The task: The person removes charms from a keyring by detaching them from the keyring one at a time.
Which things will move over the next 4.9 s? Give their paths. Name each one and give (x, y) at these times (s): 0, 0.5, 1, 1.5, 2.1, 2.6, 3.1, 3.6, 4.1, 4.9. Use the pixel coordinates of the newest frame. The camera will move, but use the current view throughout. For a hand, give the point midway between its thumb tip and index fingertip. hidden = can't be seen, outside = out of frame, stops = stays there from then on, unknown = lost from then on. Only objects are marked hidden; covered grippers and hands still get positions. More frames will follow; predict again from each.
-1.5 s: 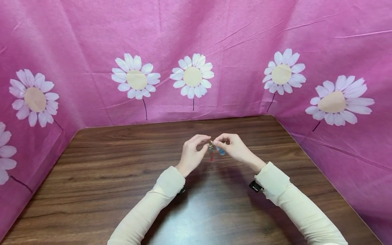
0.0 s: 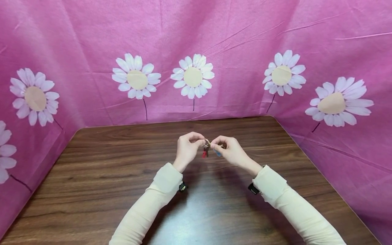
metal keyring with silver key: (206, 146) (208, 150) (207, 151) (205, 148) (187, 149) (185, 150) (185, 150) (185, 150) (186, 147) (195, 149)
blue charm with gold clasp: (219, 153) (217, 156) (219, 155) (217, 152) (214, 136) (207, 136) stops
red charm: (204, 154) (206, 159) (209, 157) hidden hidden hidden hidden (184, 154) (185, 153) (192, 155)
left hand: (209, 140) (211, 144) (212, 145) (206, 142) (188, 143) (187, 146) (187, 147) (186, 146) (187, 141) (198, 143)
right hand: (215, 147) (214, 150) (215, 149) (214, 148) (219, 131) (216, 134) (216, 136) (219, 134) (210, 130) (198, 150)

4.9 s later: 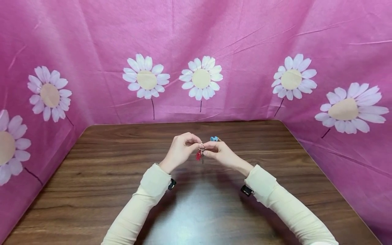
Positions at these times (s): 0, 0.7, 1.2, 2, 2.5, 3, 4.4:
metal keyring with silver key: (202, 150) (199, 151) (203, 153) (207, 153) (206, 145) (206, 147) (211, 152)
red charm: (198, 157) (207, 159) (212, 159) (216, 159) (216, 157) hidden hidden
left hand: (205, 144) (204, 144) (206, 146) (208, 147) (207, 143) (207, 144) (216, 151)
right hand: (205, 151) (205, 155) (208, 155) (211, 153) (213, 151) stops

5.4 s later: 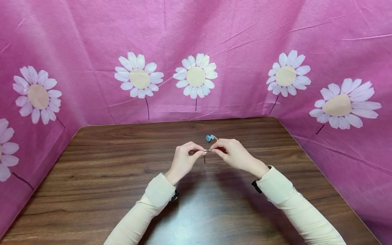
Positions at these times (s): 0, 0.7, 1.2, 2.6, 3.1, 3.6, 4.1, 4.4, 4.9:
left hand: (209, 152) (211, 150) (211, 153) (207, 151) (210, 154) (209, 154) (203, 146) (201, 144) (205, 147)

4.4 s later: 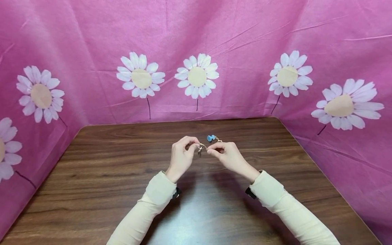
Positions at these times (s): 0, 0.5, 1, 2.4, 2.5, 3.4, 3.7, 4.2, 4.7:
metal keyring with silver key: (201, 149) (204, 151) (206, 156) (199, 150) (199, 150) (203, 152) (204, 153) (198, 157) (170, 138)
left hand: (203, 144) (206, 147) (211, 153) (202, 146) (202, 145) (206, 150) (209, 152) (204, 154) (172, 134)
right hand: (211, 152) (213, 152) (211, 154) (210, 153) (209, 152) (211, 150) (209, 153) (210, 156) (230, 150)

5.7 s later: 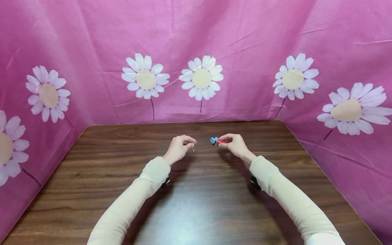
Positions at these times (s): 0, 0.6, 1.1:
metal keyring with silver key: (194, 146) (188, 149) (185, 150)
red charm: (220, 142) (219, 150) (219, 152)
left hand: (198, 144) (190, 147) (186, 149)
right hand: (223, 144) (222, 152) (222, 154)

